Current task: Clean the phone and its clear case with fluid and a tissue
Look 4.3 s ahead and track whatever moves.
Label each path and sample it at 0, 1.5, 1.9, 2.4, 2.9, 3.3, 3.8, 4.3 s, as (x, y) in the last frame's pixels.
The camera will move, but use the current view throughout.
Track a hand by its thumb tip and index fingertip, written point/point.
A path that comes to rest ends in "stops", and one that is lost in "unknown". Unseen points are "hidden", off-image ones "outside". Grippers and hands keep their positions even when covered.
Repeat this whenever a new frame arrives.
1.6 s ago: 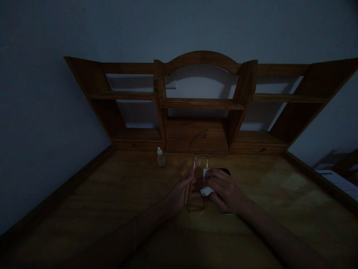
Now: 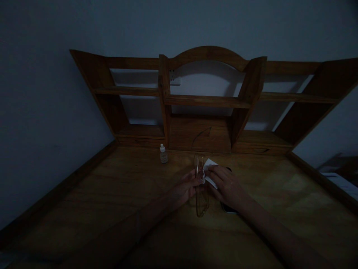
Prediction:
white tissue: (210, 173) (207, 200) (230, 166) (211, 177) (211, 181) stops
right hand: (210, 183)/(204, 174) (206, 199)/(201, 198) (233, 165)/(229, 165) (215, 186)/(206, 175) (211, 187)/(204, 182) (210, 189)/(204, 185) stops

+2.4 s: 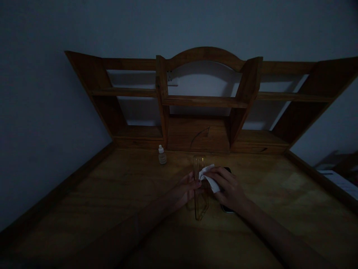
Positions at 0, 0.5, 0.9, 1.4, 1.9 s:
right hand: (214, 186)/(204, 175) (210, 187)/(203, 182) (209, 189)/(203, 185) stops

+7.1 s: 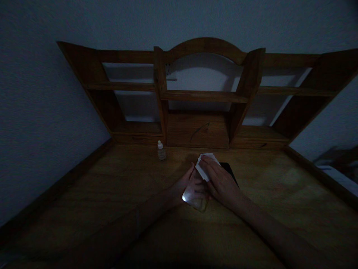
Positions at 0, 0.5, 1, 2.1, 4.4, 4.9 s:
white tissue: (206, 166) (205, 166) hidden (201, 170) (199, 171) (201, 169)

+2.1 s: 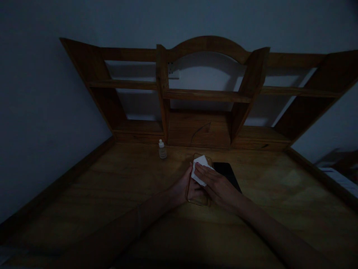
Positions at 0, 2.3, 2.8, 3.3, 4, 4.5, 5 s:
right hand: (204, 185)/(193, 171) (204, 185)/(193, 169) (207, 180)/(199, 163) (214, 181)/(201, 167) (212, 173)/(204, 161) (213, 173)/(202, 159) (210, 177)/(197, 163)

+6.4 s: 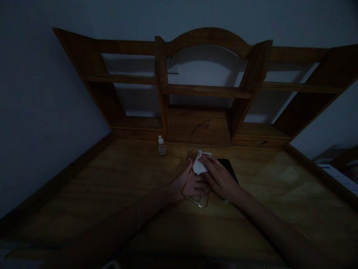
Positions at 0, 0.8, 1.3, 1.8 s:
clear phone case: (198, 182) (199, 182) (197, 177) (195, 173)
white tissue: (201, 162) (201, 167) (194, 177) (191, 184)
left hand: (192, 159)/(208, 172) (194, 161)/(208, 173) (194, 161)/(201, 169) (190, 157)/(201, 158)
right hand: (207, 172)/(199, 158) (209, 177)/(196, 166) (200, 185)/(188, 175) (197, 194)/(185, 188)

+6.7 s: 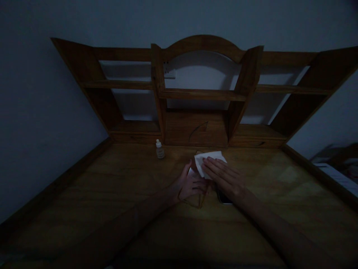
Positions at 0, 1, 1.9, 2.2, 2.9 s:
right hand: (215, 178)/(204, 168) (211, 172)/(202, 158) (213, 172)/(200, 159) (210, 175)/(198, 161) (211, 172)/(200, 158)

